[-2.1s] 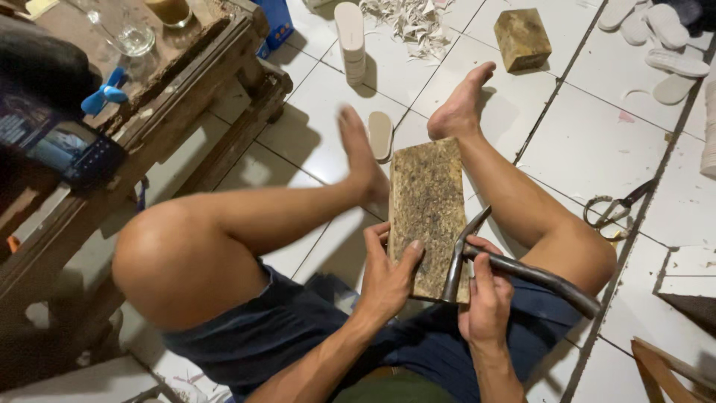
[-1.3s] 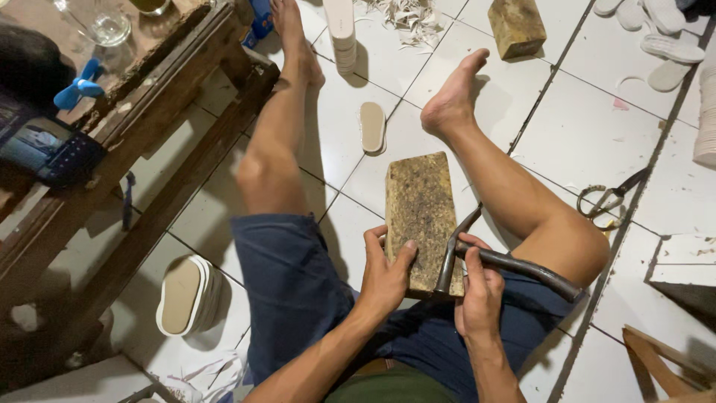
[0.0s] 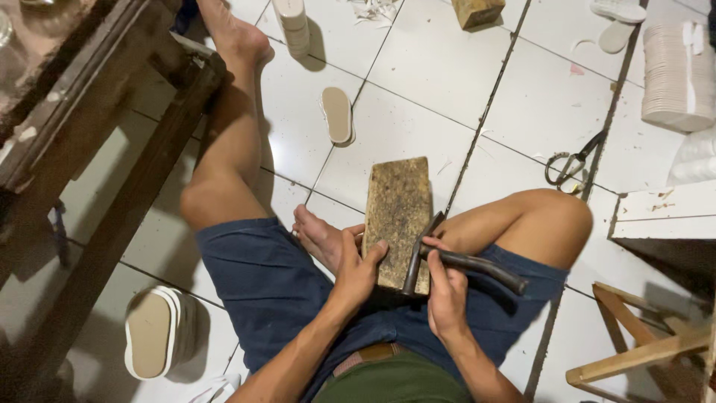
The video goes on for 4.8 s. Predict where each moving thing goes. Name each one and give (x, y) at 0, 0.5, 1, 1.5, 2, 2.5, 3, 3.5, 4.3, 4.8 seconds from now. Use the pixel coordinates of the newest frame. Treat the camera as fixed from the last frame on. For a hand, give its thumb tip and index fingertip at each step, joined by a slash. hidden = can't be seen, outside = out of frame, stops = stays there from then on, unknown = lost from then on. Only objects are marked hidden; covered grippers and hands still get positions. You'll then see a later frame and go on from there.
worn rectangular wooden block: (398, 224) (393, 234) (405, 245) (399, 241) (399, 239) (391, 240) (393, 244) (389, 241) (396, 255) (396, 255)
dark metal cobbler's hammer: (456, 260) (453, 263) (458, 298) (442, 273) (414, 234) (397, 206) (439, 236) (436, 237) (441, 267) (448, 254)
small beige sole with white rim: (150, 334) (150, 334) (150, 334) (150, 334) (150, 334) (143, 329) (301, 231) (394, 203) (400, 224) (399, 225)
left hand: (384, 241)/(367, 224) (379, 257)/(363, 243) (379, 277)/(366, 252) (377, 261)/(367, 243) (345, 253)/(337, 228) (174, 335)/(127, 333) (301, 257)/(276, 231) (395, 219)/(379, 190) (389, 230)/(391, 207) (387, 231)/(381, 222)
right hand: (434, 253)/(425, 241) (432, 261)/(420, 251) (432, 290)/(424, 277) (421, 268)/(414, 261) (395, 237)/(392, 227) (377, 208)/(369, 204) (424, 228)/(411, 228) (423, 229)/(409, 225) (415, 259)/(411, 249) (425, 246)/(422, 236)

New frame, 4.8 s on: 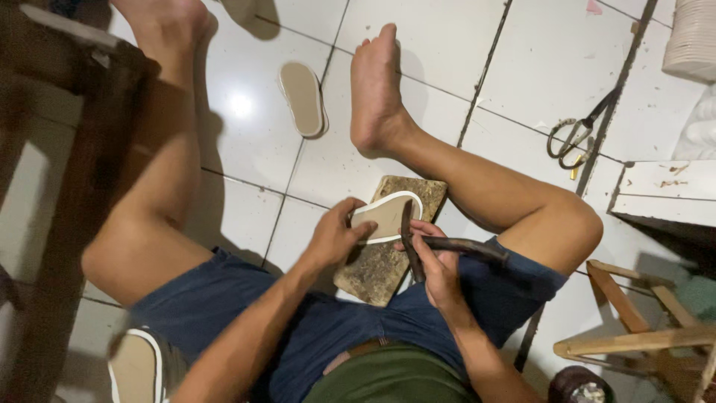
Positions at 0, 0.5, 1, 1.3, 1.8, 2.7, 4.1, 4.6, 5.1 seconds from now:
worn rectangular wooden block: (387, 246) (387, 246) (379, 237) (358, 225) (358, 224) (364, 231) (369, 247) stops
dark metal cobbler's hammer: (442, 244) (438, 243) (438, 231) (433, 234) (418, 233) (418, 242) (435, 264) (410, 246) (358, 178)
small beige sole with white rim: (386, 218) (376, 218) (355, 195) (322, 192) (316, 189) (336, 203) (377, 227) (375, 228) (380, 236)
left hand: (373, 225)/(366, 211) (362, 221)/(355, 217) (337, 205)/(337, 203) (312, 199)/(317, 200) (303, 200)/(314, 201) (315, 211)/(327, 204) (367, 238)/(364, 207) (360, 230)/(363, 213) (366, 229)/(365, 221)
right hand: (417, 238)/(412, 223) (411, 243)/(406, 230) (427, 222)/(418, 219) (418, 228)/(405, 225) (397, 225)/(391, 214) (384, 222)/(376, 211) (402, 269)/(401, 254) (402, 258)/(413, 247) (379, 207)/(395, 198)

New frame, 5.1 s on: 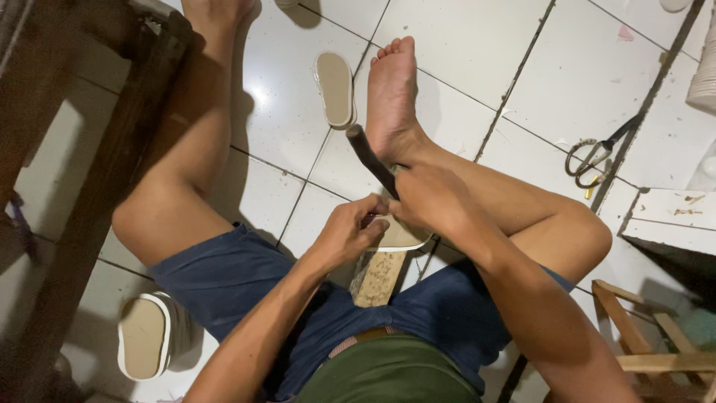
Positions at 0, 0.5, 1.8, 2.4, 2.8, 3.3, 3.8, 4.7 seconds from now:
dark metal cobbler's hammer: (380, 174) (410, 206) (419, 207) (419, 224) (418, 222) (419, 207) (416, 200) (422, 211)
small beige sole with white rim: (396, 233) (392, 237) (398, 244) (397, 249) (398, 251) (397, 251) (392, 256) (375, 258)
right hand: (398, 204)/(414, 198) (406, 231)/(423, 223) (407, 232)/(426, 228) (408, 239)/(431, 245) (409, 237)/(432, 238) (410, 232)/(431, 235) (406, 226)/(426, 231) (406, 233)/(426, 234)

